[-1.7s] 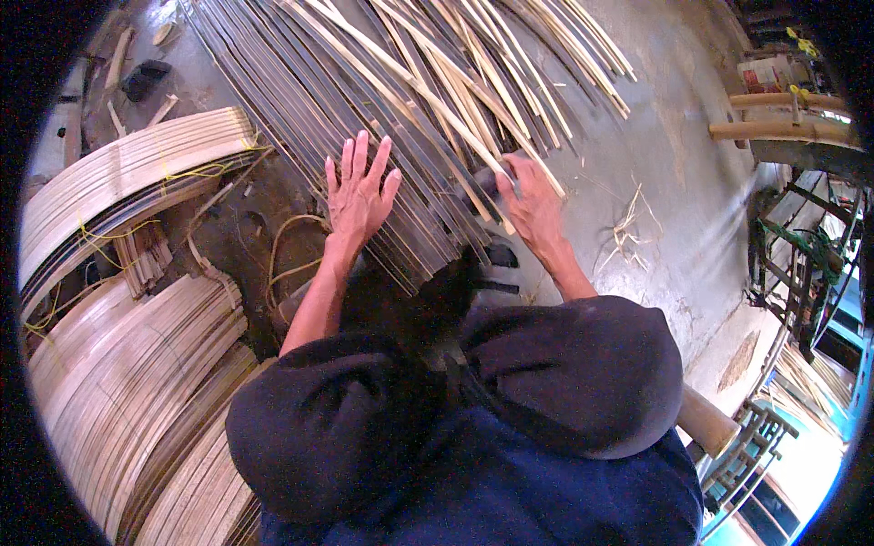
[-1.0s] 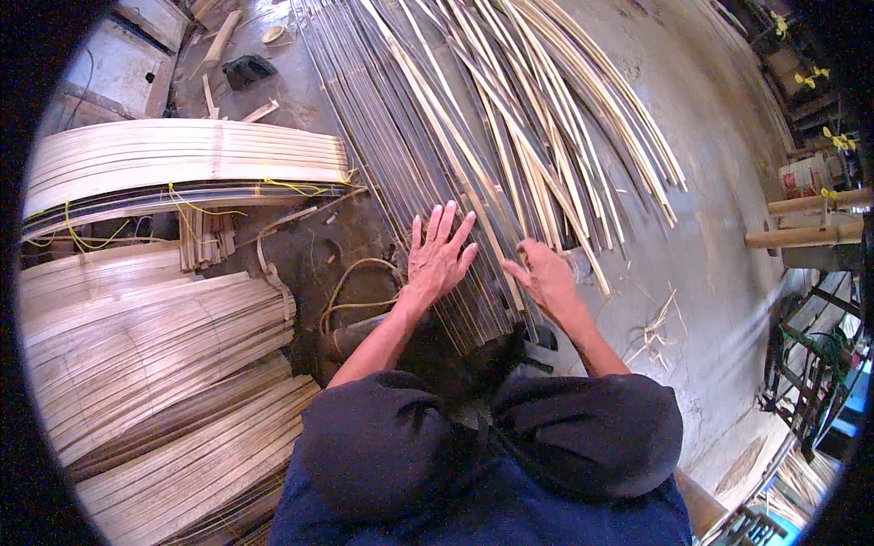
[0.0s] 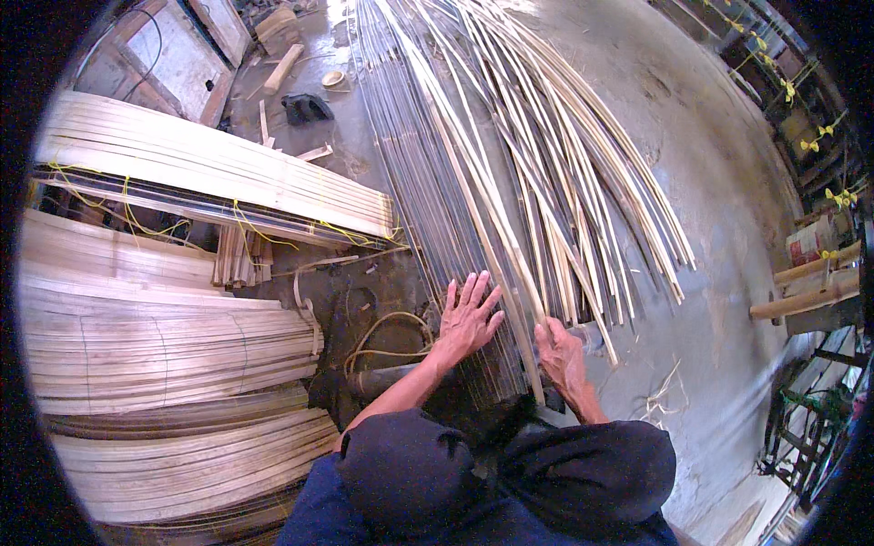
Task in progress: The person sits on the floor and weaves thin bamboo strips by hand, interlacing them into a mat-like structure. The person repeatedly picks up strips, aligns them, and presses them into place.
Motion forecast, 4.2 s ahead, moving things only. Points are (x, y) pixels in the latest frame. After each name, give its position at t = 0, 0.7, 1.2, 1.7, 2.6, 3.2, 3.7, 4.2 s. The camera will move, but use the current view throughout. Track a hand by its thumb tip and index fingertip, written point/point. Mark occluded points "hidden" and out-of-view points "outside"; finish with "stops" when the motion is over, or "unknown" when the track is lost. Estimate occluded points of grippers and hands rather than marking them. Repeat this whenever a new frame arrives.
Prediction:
thin dark-skinned bamboo strip: (475, 198) (483, 214) (474, 198) (474, 204) (474, 216) (485, 241) stops
right hand: (538, 328)/(541, 322) (535, 329)/(536, 336) (518, 347)/(539, 316) (524, 337)/(532, 311) (513, 333)/(508, 313) (527, 382)/(524, 389) (556, 402)/(558, 412) (571, 386)/(577, 388)

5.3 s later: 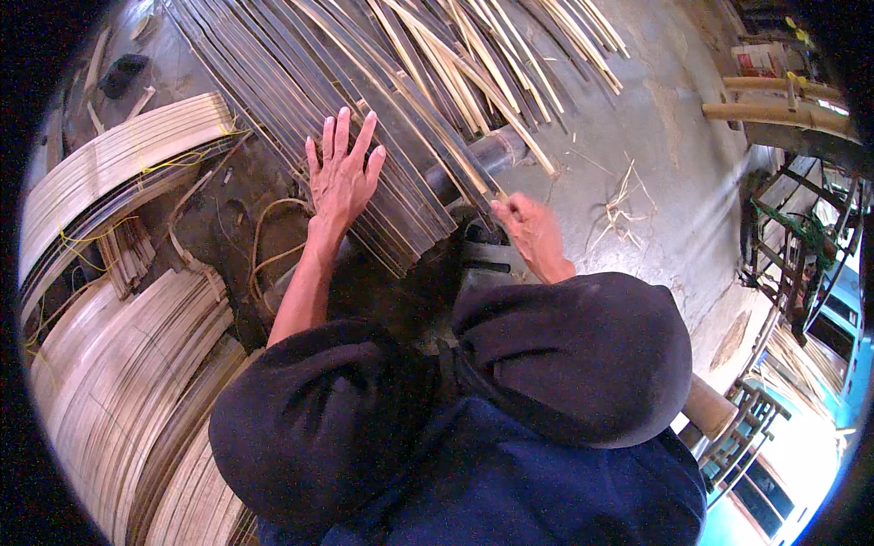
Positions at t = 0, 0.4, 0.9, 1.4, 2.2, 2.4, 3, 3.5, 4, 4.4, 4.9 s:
thin dark-skinned bamboo strip: (376, 96) (376, 96) (376, 96) (376, 96) (376, 96) (376, 96) (376, 96) (376, 96) (376, 96) (384, 95) (352, 56)
thin two-toned bamboo strip: hidden hidden (458, 70) (458, 70) (449, 64) (441, 67) (445, 72) (447, 72) (437, 76) stops
right hand: (493, 209)/(507, 212) (517, 197)/(519, 196) (516, 196)/(508, 205) (528, 188)/(533, 184) (538, 175)/(532, 176) (531, 180)/(523, 185) (527, 178)/(519, 180) (526, 179)/(518, 181) (523, 183)/(530, 173) (474, 229)/(482, 218) (452, 193)/(462, 202)

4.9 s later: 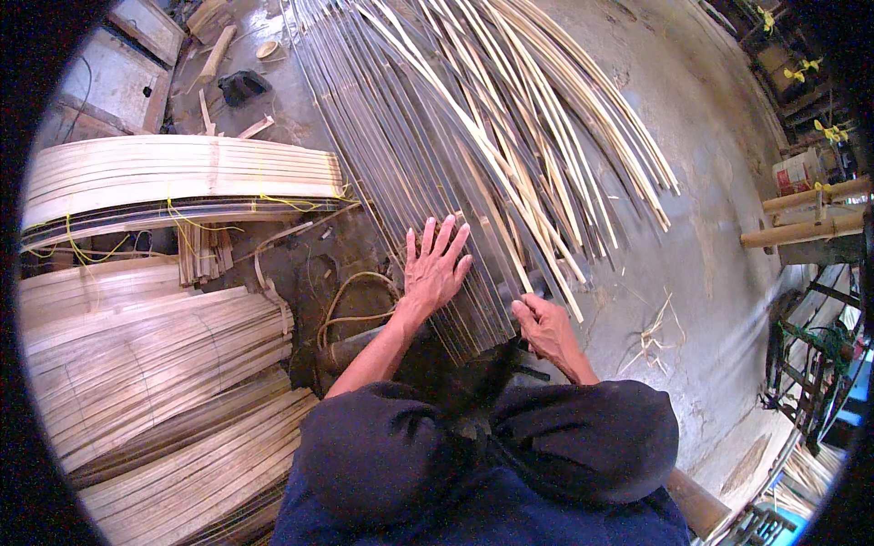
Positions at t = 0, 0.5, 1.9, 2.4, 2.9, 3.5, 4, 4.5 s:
long pale bamboo strip: hidden (468, 127) (466, 69) (601, 30) hidden hidden (444, 81) (443, 113)
right hand: (516, 305)/(523, 313) (516, 240)/(535, 200) (543, 203)/(535, 210) (641, 222)/(614, 228) (797, 323)/(766, 300) (777, 282)/(754, 265) (519, 227)/(516, 234) (515, 226)/(515, 236)

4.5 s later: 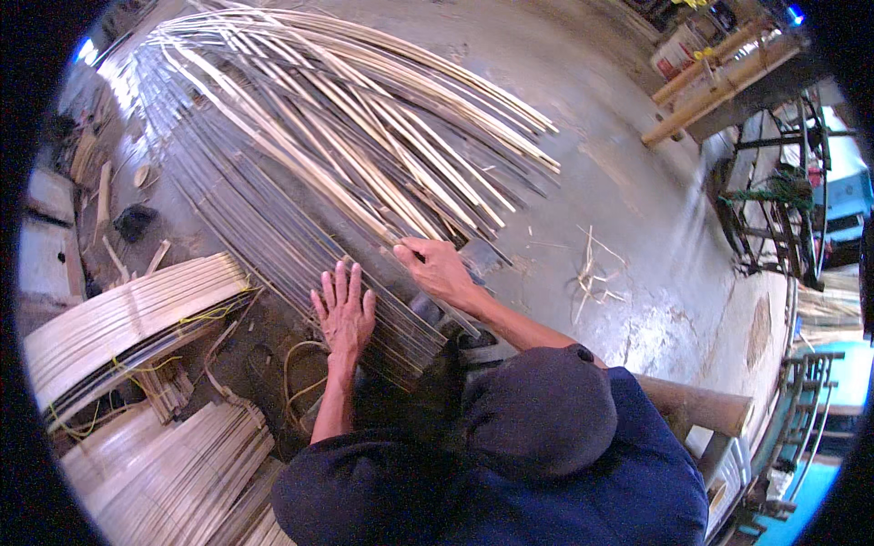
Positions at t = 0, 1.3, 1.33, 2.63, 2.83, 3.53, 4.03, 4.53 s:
long pale bamboo strip: (300, 171) (328, 190) (328, 190) hidden hidden hidden hidden hidden
thin dark-skinned bamboo strip: (437, 134) (403, 103) (405, 103) (274, 212) (282, 216) (298, 218) (307, 223) (337, 249)
right hand: (395, 247)/(403, 254) (504, 181)/(507, 172) (506, 180)/(509, 172) (411, 306)/(401, 285) (403, 297)/(393, 274) (397, 290)/(389, 271) (397, 291)/(386, 277) (455, 330)/(452, 330)

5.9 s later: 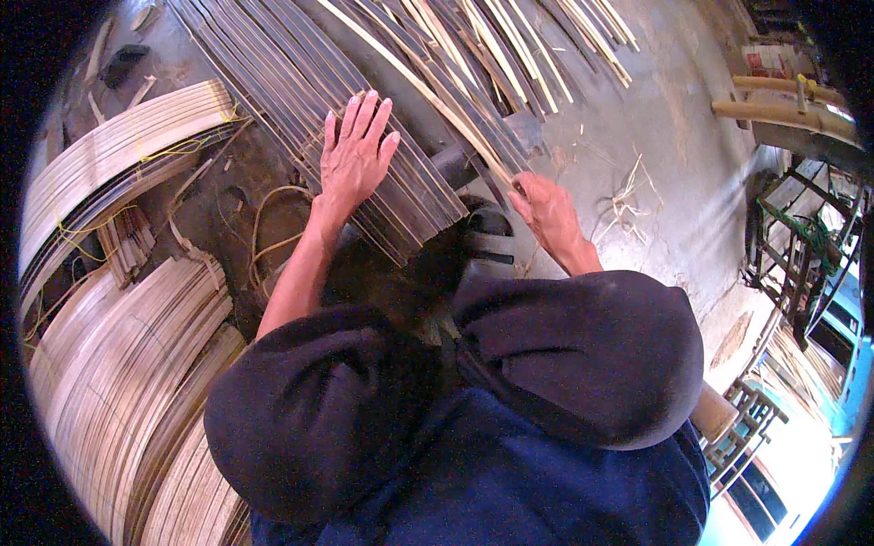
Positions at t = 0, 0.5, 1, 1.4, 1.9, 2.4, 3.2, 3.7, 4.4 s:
long pale bamboo strip: (417, 85) (356, 31) (284, 8) outside outside outside outside (315, 22) (299, 20)
right hand: (511, 196)/(518, 186) (483, 185)/(480, 177) (465, 153)/(462, 148) (481, 149)/(475, 148) (497, 132)/(490, 140) (504, 147)/(496, 158) (520, 167)/(513, 175) (431, 136)/(440, 143) (422, 145)/(416, 123)

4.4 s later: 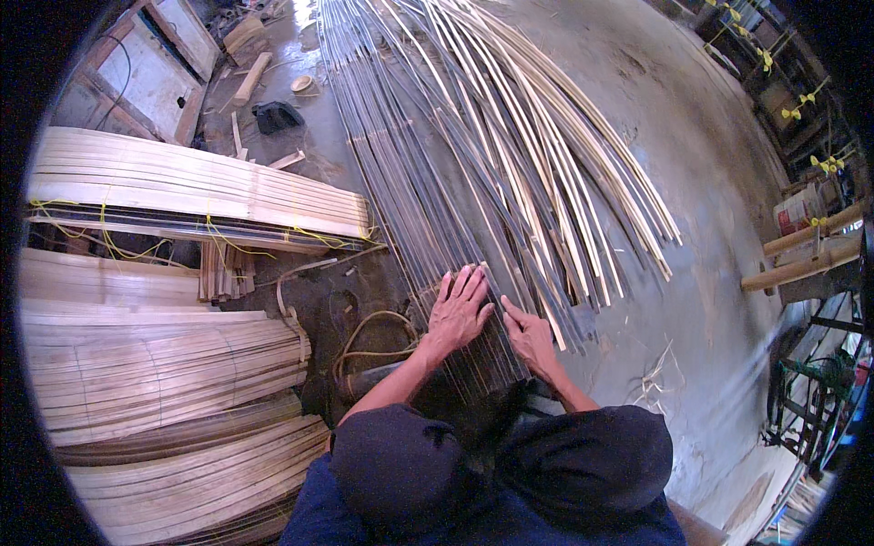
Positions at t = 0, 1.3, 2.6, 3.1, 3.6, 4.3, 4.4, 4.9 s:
long pale bamboo strip: (444, 184) (478, 249) (479, 249) hidden hidden hidden hidden hidden
thin dark-skinned bamboo strip: (478, 198) (478, 198) (478, 198) (499, 234) (473, 233) (476, 247) stops
right hand: (507, 316)/(506, 297) (532, 368)/(532, 364) (527, 362)/(529, 358) (540, 328)/(534, 330) (520, 343)/(518, 321) (532, 359)/(531, 347) stops

